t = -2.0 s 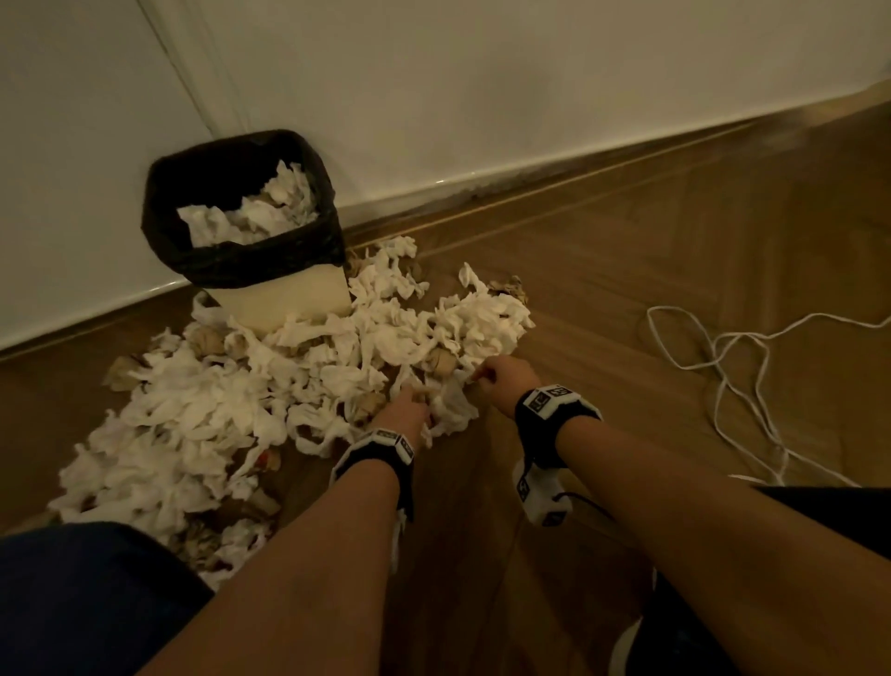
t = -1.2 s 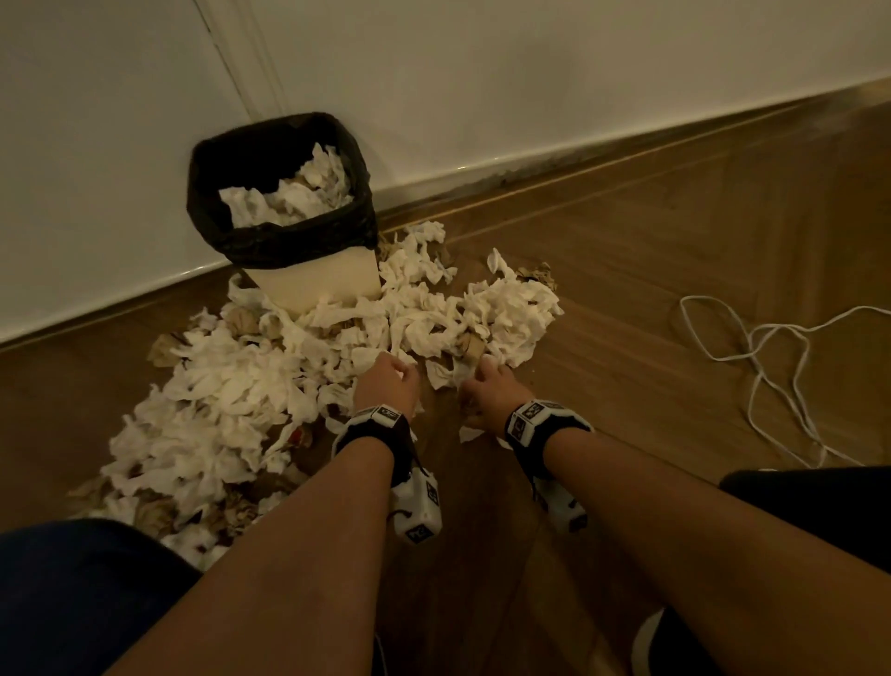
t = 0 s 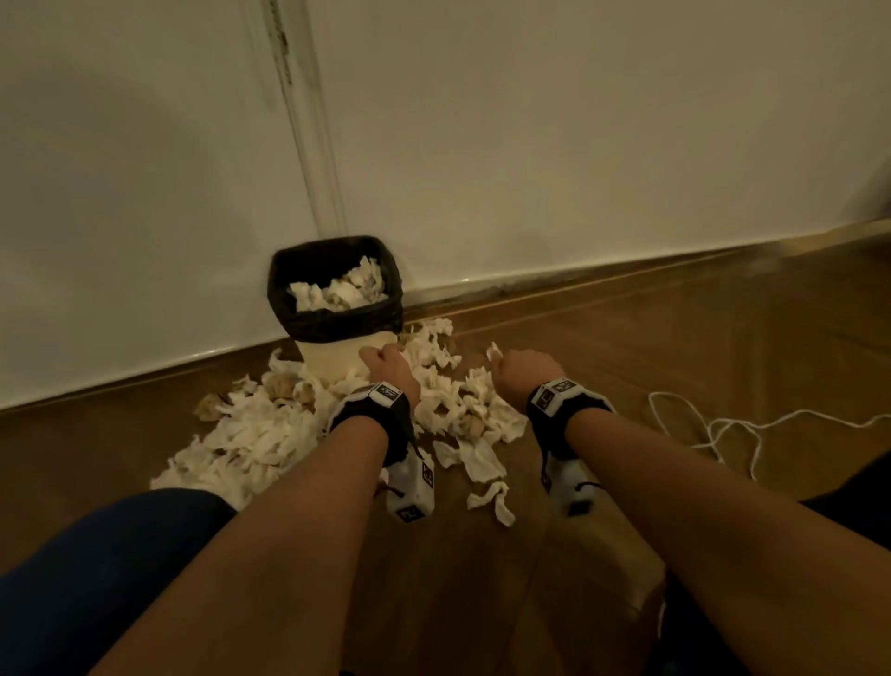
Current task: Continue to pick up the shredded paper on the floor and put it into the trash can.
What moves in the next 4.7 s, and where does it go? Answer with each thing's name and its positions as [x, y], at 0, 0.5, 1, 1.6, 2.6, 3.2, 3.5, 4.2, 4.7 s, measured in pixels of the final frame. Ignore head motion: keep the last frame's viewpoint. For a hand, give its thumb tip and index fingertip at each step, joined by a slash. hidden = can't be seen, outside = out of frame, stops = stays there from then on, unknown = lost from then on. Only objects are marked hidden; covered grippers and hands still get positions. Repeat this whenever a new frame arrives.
white paper scraps: hidden [311, 255] [330, 278] [326, 288] [326, 288] [326, 288] [326, 288] [326, 288] hidden
brown and white paper wad: hidden [400, 265] [366, 280] [365, 279] [365, 279] [365, 279] [365, 279] [365, 279] hidden
white paper strips: [493, 500] [493, 500] [493, 500] [493, 500] hidden [449, 446] [449, 462] [449, 432] [374, 276]
white tissue piece: [480, 460] [480, 460] [480, 460] [480, 460] [478, 465] [539, 468] [539, 459] [535, 446] hidden
crumpled brown paper ball: [473, 426] [473, 426] [473, 426] [473, 426] [473, 426] [522, 457] [493, 451] stops
left hand: [403, 382]/[394, 351] [316, 260]/[300, 252] [316, 275]/[294, 256] [459, 436]/[469, 440] [454, 472]/[451, 473] [440, 458]/[434, 458] [442, 463]/[445, 459] [440, 431]/[452, 428] [344, 230]/[360, 281]
right hand: [491, 353]/[508, 383] [383, 277]/[394, 261] [375, 288]/[388, 260] [513, 413]/[499, 415] [497, 480]/[487, 464] [540, 470]/[538, 480] [538, 462]/[525, 454] [541, 442]/[528, 444] [517, 257]/[503, 286]

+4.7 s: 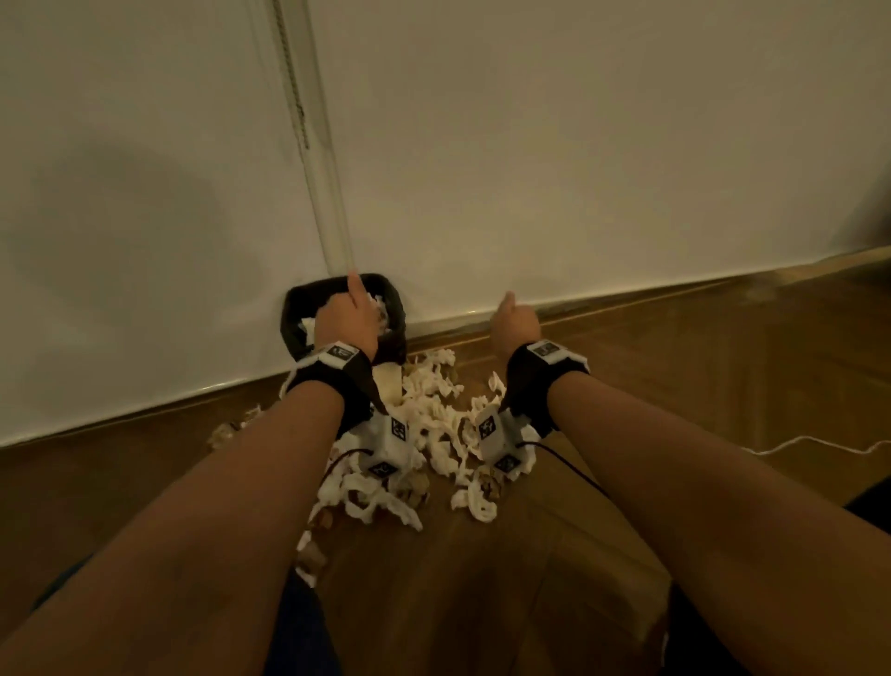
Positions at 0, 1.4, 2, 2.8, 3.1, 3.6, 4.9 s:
white paper strips: [379, 312] [341, 316] [341, 316] [341, 316] [341, 316] [341, 316] hidden
crumpled brown paper ball: [487, 484] [487, 484] [487, 484] [485, 525] [465, 506] hidden hidden
curled white paper strip: [475, 502] [475, 502] [475, 502] [473, 530] [451, 523] [462, 517] hidden
left hand: [351, 273]/[366, 317] [388, 327]/[398, 325] [442, 476]/[447, 481] [473, 548]/[460, 540] [449, 526]/[452, 516] [463, 511]/[465, 511] [290, 285]/[304, 285]
right hand: [509, 294]/[498, 320] [458, 365]/[460, 352] [497, 472]/[496, 461] [492, 522]/[494, 494] [502, 507]/[499, 502] [459, 512]/[467, 499] [443, 256]/[437, 298]

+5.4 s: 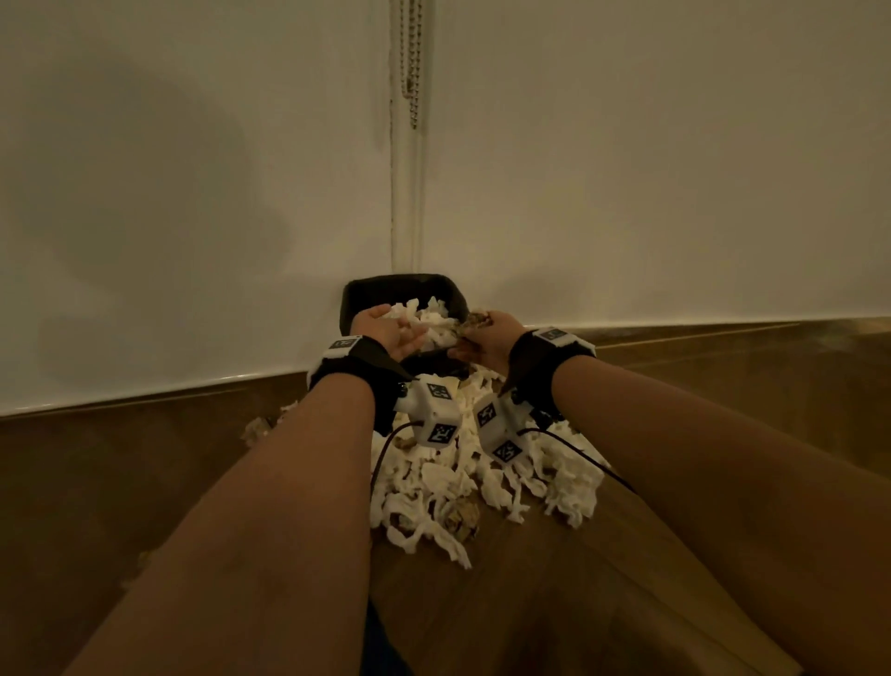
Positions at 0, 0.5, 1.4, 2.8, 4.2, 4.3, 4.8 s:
crumpled brown paper ball: [473, 323] [449, 330] stops
curled white paper strip: [401, 315] [428, 322] [428, 322] [428, 322] hidden hidden hidden
crumpled brown paper with white scraps: [461, 517] [461, 517] hidden hidden [521, 350] [497, 316] [410, 289]
white paper shreds: hidden hidden [524, 498] [500, 511] [608, 347] [596, 310] [528, 288]
left hand: [402, 323]/[398, 315] [408, 302]/[413, 303] [487, 518]/[492, 505] [487, 501]/[486, 492] [537, 349]/[537, 348] [519, 316]/[515, 304] [408, 293]/[401, 255]
right hand: [459, 333]/[454, 331] [486, 335]/[478, 321] [546, 522]/[533, 508] [506, 519]/[504, 515] [632, 336]/[598, 325] [618, 311]/[586, 291] [536, 253]/[532, 271]

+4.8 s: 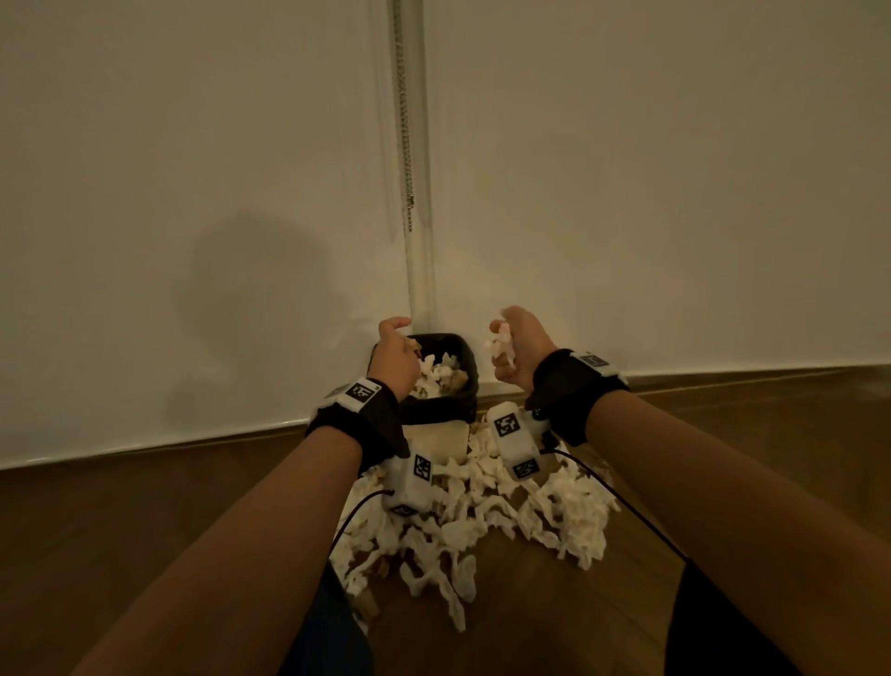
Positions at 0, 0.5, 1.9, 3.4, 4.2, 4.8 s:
crumpled brown paper with white scraps: [414, 347] [395, 348] hidden [423, 391] stops
white paper shreds: [501, 344] [482, 362] [445, 367] stops
white paper clump: hidden hidden hidden [549, 533] [549, 547] [573, 544]
left hand: [405, 351]/[402, 322] [402, 342]/[400, 333] [423, 347]/[436, 338] [517, 564]/[523, 548] [486, 521]/[497, 527] [507, 538]/[493, 527]
right hand: [501, 318]/[494, 332] [485, 332]/[473, 349] [503, 351]/[478, 364] [564, 523]/[560, 521] [557, 551]/[551, 549] [560, 538]/[559, 557]

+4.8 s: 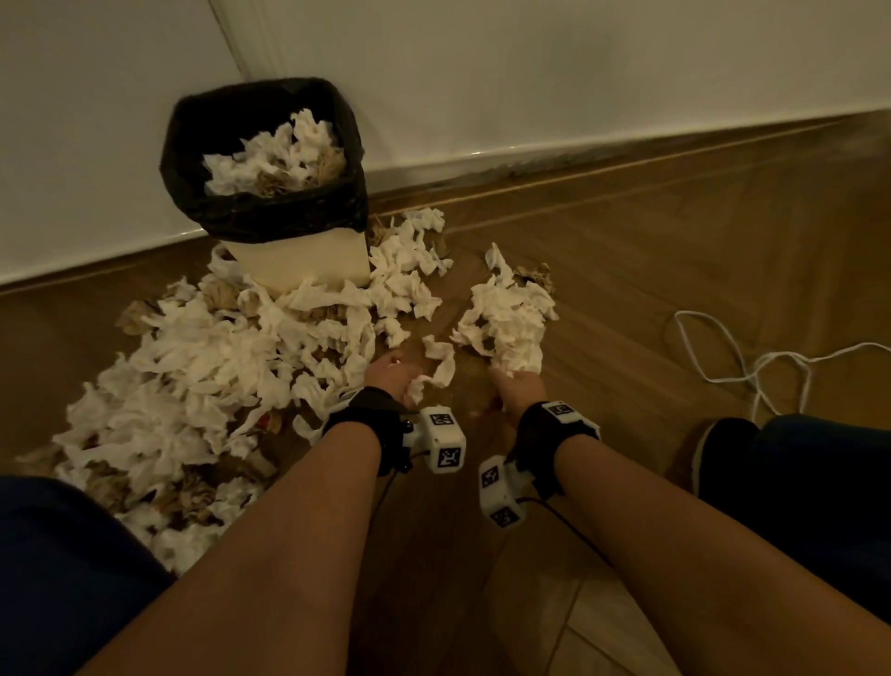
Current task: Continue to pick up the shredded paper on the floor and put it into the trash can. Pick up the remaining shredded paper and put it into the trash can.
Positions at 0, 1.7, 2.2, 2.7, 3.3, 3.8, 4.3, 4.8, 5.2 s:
white paper shreds: [433, 368] [408, 351] [302, 248] [175, 123] [258, 142] [246, 149] stops
white paper clump: [501, 367] [542, 339] [487, 348] [347, 125] [310, 133] stops
white tissue scraps: hidden hidden hidden hidden hidden [506, 351] [521, 342] [480, 381] [451, 373]
left hand: [422, 370]/[407, 357] [401, 347]/[384, 335] unknown
right hand: [486, 361]/[486, 379] [561, 354]/[533, 354] [483, 360]/[462, 363] [323, 119]/[316, 112] [305, 108]/[315, 103] [522, 222]/[508, 234] [574, 333]/[572, 336] [572, 339]/[563, 342] [511, 377]/[519, 347]

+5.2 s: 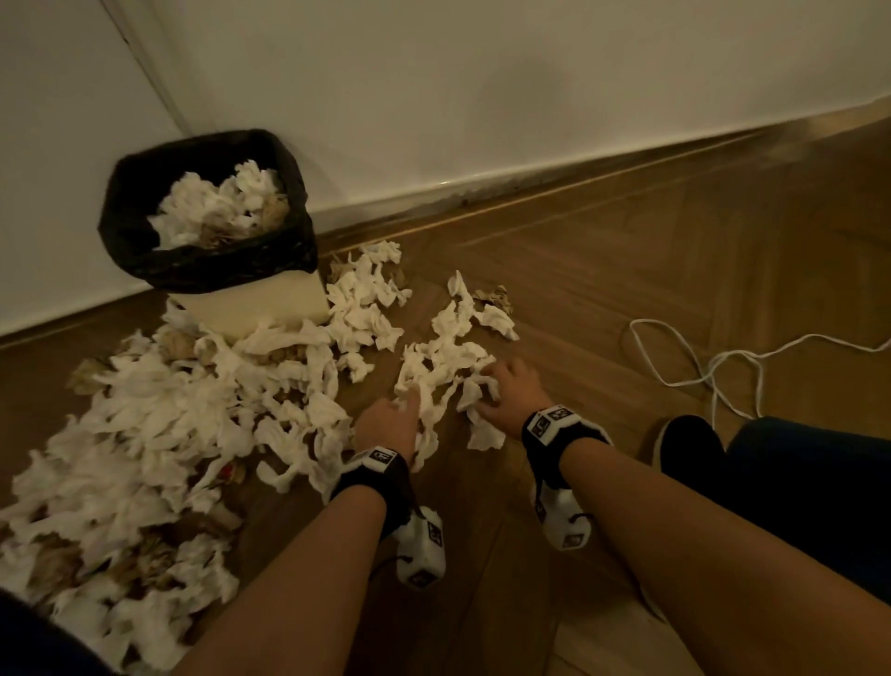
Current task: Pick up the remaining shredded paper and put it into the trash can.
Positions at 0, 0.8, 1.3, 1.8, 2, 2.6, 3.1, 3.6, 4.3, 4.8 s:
white tissue scraps: [414, 404] [392, 402] [395, 414] [375, 365] [366, 342] [261, 265] [151, 184] [139, 173] [128, 172] [140, 183]
torn white tissue piece: [482, 418] [493, 393] [504, 381] [514, 358] [497, 324] [438, 93] [327, 116] [298, 186] [239, 198] [239, 198]
left hand: [409, 393]/[400, 419] [379, 408]/[381, 413] [390, 393]/[389, 386] [387, 373]/[400, 355] [355, 358]/[364, 323] outside/[34, 128] [71, 128]/[103, 94] [107, 161]/[106, 149] [142, 170]/[145, 154] [422, 361]/[422, 349]
right hand: [475, 401]/[481, 371] [505, 380]/[484, 380] [509, 376]/[509, 366] [519, 313]/[514, 345] [502, 284]/[490, 305] outside [298, 69]/[266, 76] [256, 148]/[259, 144] [314, 111]/[293, 138] [500, 293]/[501, 305]

